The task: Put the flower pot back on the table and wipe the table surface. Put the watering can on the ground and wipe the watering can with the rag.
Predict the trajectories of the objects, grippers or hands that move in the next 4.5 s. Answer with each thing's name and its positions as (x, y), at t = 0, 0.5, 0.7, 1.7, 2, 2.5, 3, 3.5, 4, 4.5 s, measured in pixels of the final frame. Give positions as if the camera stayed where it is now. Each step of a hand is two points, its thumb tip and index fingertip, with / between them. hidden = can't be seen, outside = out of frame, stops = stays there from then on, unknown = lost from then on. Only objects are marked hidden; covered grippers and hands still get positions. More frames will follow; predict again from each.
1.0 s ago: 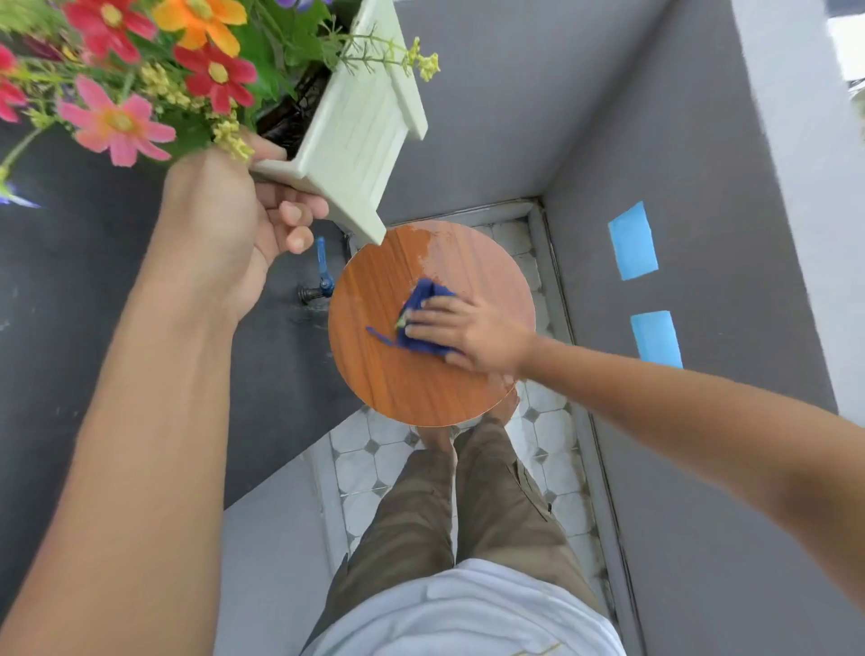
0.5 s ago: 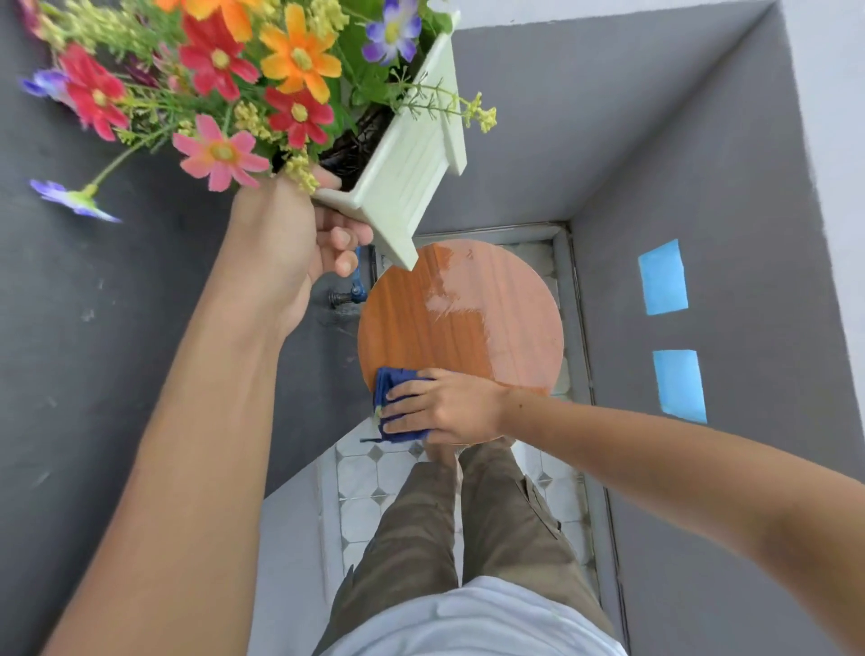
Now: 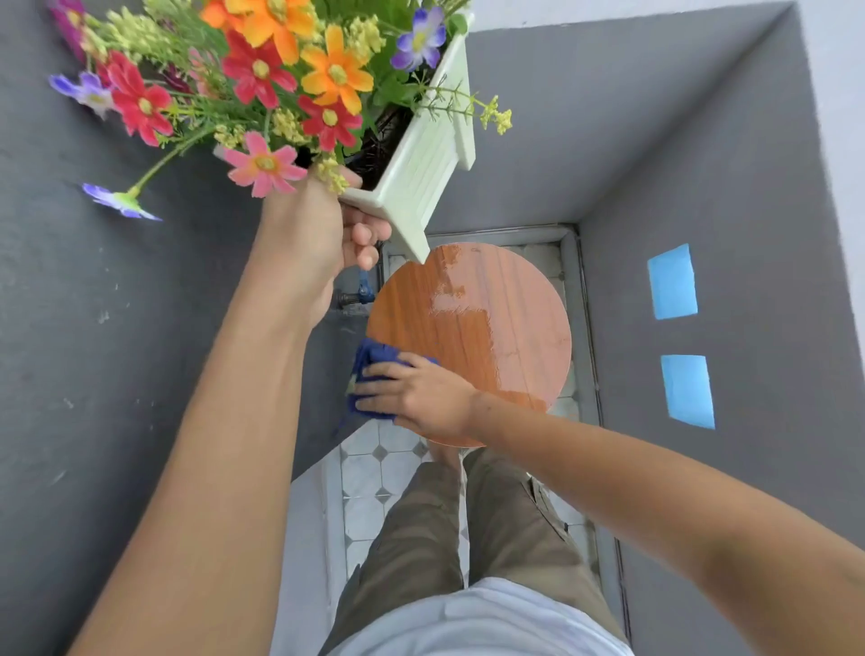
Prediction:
white flower pot with colorful flowers: (351, 108) (395, 187) (417, 230) (468, 337) (477, 333) (477, 333) (477, 333) (477, 333) (477, 333) hidden
dark blue rag: (378, 379) (514, 321) (511, 382) (641, 459) outside hidden outside outside (647, 445) (596, 416)
blue plastic watering can: hidden outside outside outside outside outside outside (701, 429) (551, 381) (533, 370)
left hand: (338, 192)/(359, 189) (374, 275)/(401, 270) (396, 320)/(411, 315) (514, 422)/(517, 411) (721, 484)/(691, 454) outside outside outside (590, 406)/(580, 415) (553, 386)/(545, 391)
right hand: (391, 413)/(363, 397) (493, 358)/(497, 310) (488, 440)/(506, 370) (649, 482)/(657, 442) outside unknown

